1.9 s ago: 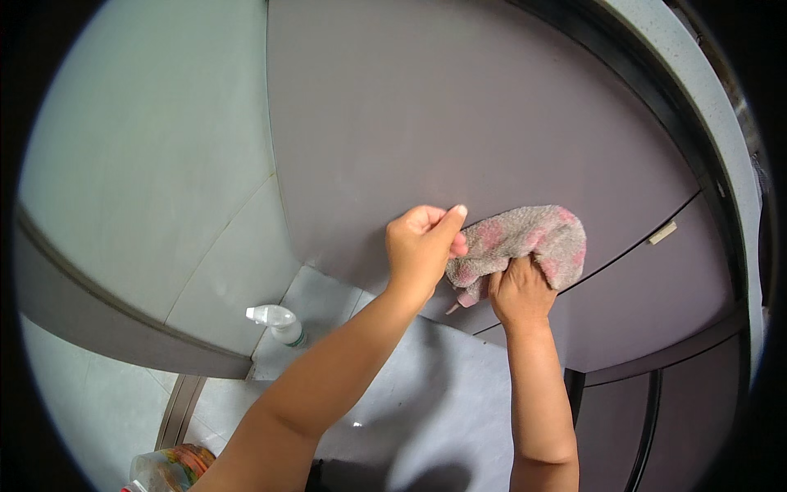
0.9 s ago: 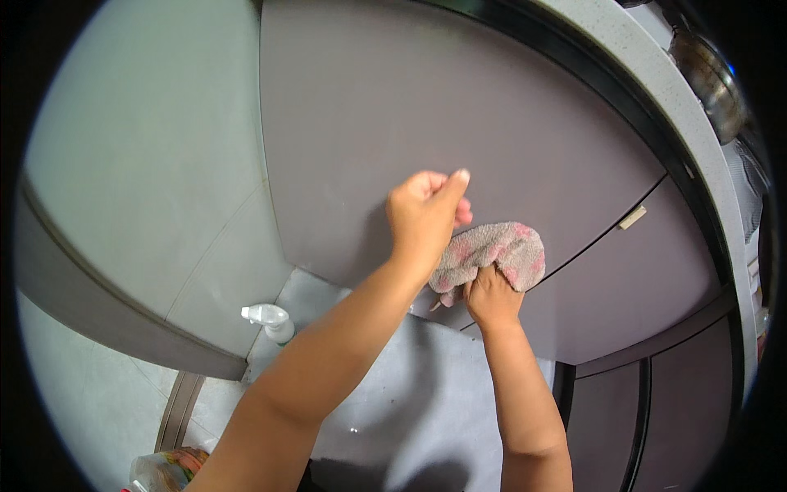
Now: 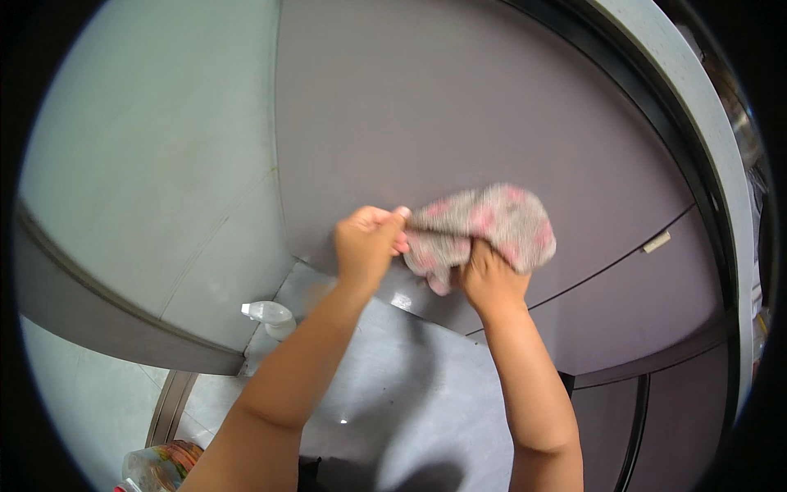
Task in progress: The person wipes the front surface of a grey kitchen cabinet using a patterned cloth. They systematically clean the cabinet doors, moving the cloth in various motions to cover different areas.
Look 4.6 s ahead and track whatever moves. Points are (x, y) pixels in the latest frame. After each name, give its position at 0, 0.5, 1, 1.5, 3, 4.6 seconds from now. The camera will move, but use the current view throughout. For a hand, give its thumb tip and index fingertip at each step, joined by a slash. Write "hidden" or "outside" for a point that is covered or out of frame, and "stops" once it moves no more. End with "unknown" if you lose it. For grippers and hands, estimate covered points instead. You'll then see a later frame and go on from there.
grey and pink patterned cloth: (482, 229) (489, 265) (462, 235) (381, 131) (469, 274) (582, 187)
left hand: (403, 209)/(398, 222) (417, 195)/(406, 208) (341, 193)/(326, 193) (336, 198)/(334, 201) (343, 202)/(335, 209) (334, 197)/(327, 205)
right hand: (462, 248)/(469, 222) (481, 286)/(480, 257) (466, 255)/(458, 227) (377, 159)/(369, 131) (465, 286)/(467, 259) (575, 188)/(621, 137)

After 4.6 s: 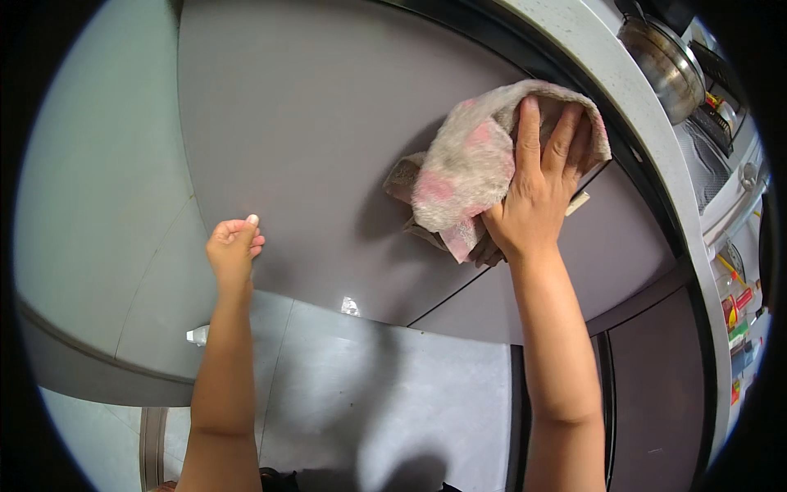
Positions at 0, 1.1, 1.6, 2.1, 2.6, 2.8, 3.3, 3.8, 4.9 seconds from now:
grey and pink patterned cloth: (480, 166) (495, 291) (460, 308) (539, 284) (542, 281) (508, 304) (551, 287) (547, 280) (542, 270)
left hand: (252, 216)/(247, 224) (295, 241)/(288, 242) (486, 261)/(535, 210) (477, 263)/(529, 209) (475, 265)/(525, 209) unknown
right hand: (475, 168)/(515, 109) (485, 284)/(529, 268) (468, 298)/(490, 289) (542, 263)/(576, 275) (544, 246)/(579, 274) (498, 280)/(542, 305) (542, 262)/(581, 284) (535, 251)/(581, 284) (541, 247)/(546, 253)

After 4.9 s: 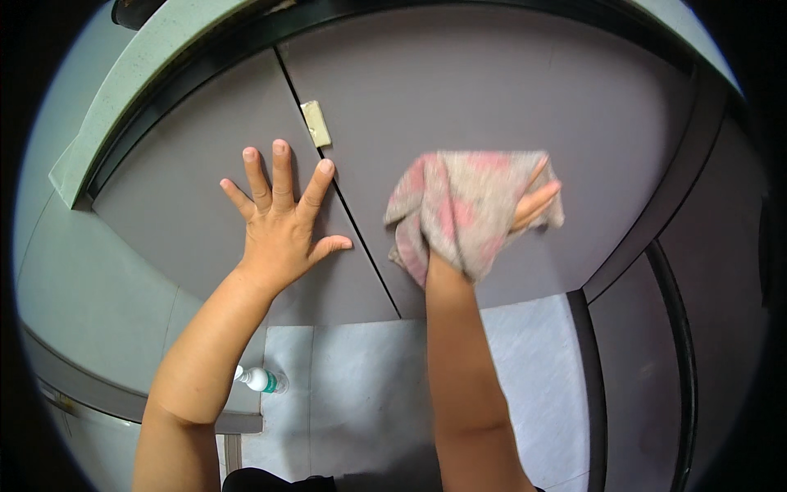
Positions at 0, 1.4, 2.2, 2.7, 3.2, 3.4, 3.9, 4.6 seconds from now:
grey and pink patterned cloth: (465, 207) (567, 202) (561, 276) (643, 99) (669, 98) (658, 119) (561, 288) (630, 141)
right hand: (418, 184)/(477, 179) (536, 167)/(572, 182) (562, 251)/(580, 255) (619, 45)/(647, 49) (660, 67)/(663, 66) (645, 85)/(651, 83) (564, 258)/(572, 258) (645, 108)/(635, 106)

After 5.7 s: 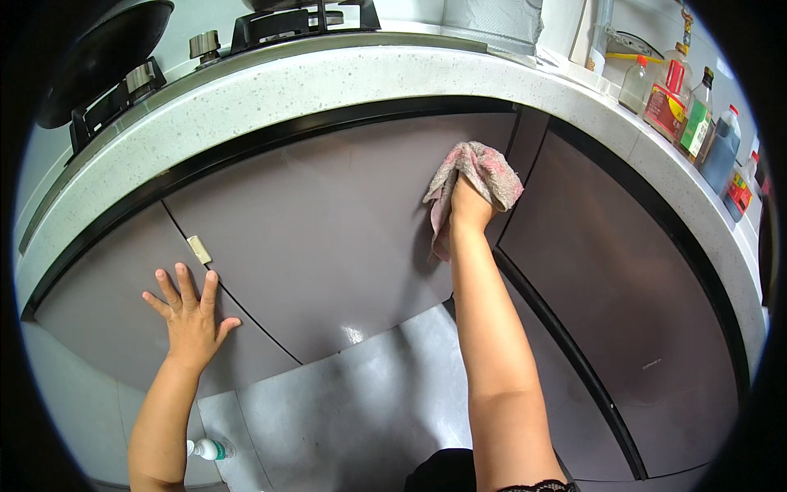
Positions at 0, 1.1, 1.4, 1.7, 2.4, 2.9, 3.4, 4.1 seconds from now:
grey and pink patterned cloth: (473, 175) (466, 181) (465, 177) (473, 179) (385, 215) (351, 216) (348, 227) (430, 245)
right hand: (462, 155)/(464, 159) (453, 158)/(454, 156) (453, 158)/(457, 159) (463, 155)/(470, 160) (375, 188)/(380, 174) (362, 191)/(356, 167) (360, 199)/(354, 177) (434, 222)/(440, 210)

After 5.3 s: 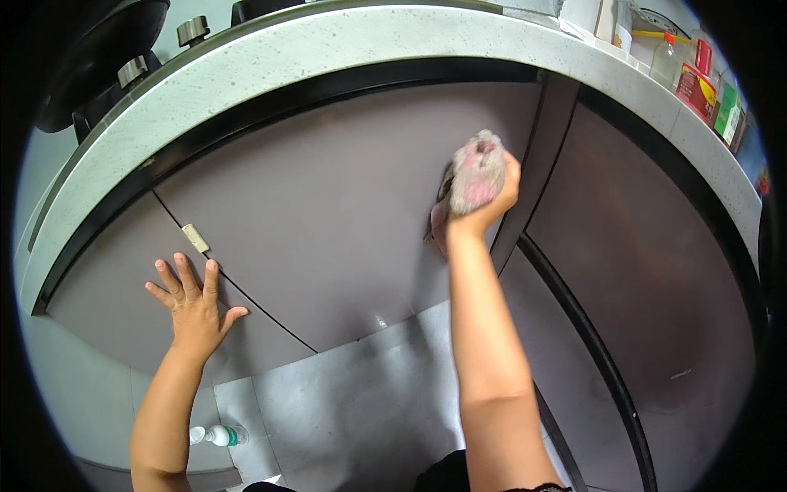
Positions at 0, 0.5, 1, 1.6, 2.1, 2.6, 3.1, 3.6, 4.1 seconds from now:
grey and pink patterned cloth: (473, 180) (442, 193) (452, 223) (328, 290) (330, 288) (311, 262) (304, 222) (317, 224) (336, 246)
right hand: (480, 151)/(477, 149) (467, 156)/(466, 156) (453, 176)/(475, 166) (296, 269)/(353, 235) (301, 286)/(321, 247) (279, 243)/(322, 190) (281, 214)/(325, 191) (270, 219)/(270, 212) (285, 243)/(303, 205)

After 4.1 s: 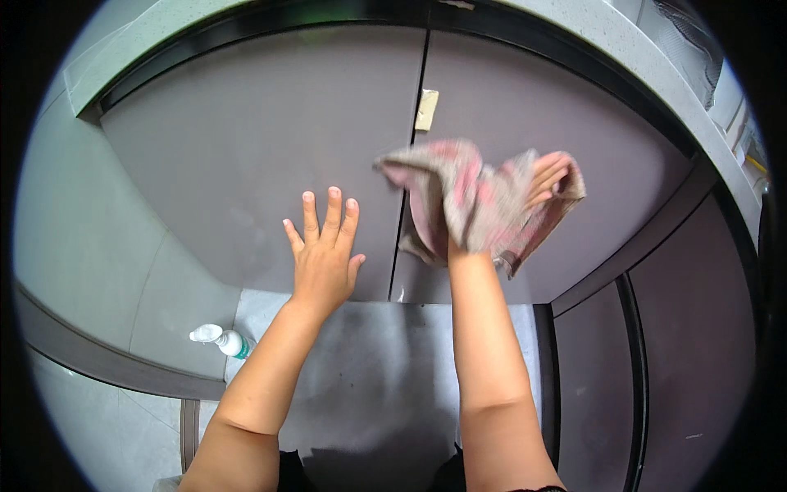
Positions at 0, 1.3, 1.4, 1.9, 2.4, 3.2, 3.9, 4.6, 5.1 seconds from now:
grey and pink patterned cloth: (480, 203) (420, 236) (396, 221) (385, 267) (389, 244) (380, 258) (381, 261) (392, 260) (422, 259)
left hand: (356, 257)/(351, 203) (309, 228)/(272, 181) stops
right hand: (431, 177)/(463, 150) (410, 232)/(419, 200) (396, 214)/(409, 178) (389, 258)/(383, 225) (387, 246)/(387, 209) (385, 253)/(397, 208) (388, 256)/(394, 217) (401, 250)/(397, 219) (429, 239)/(452, 209)

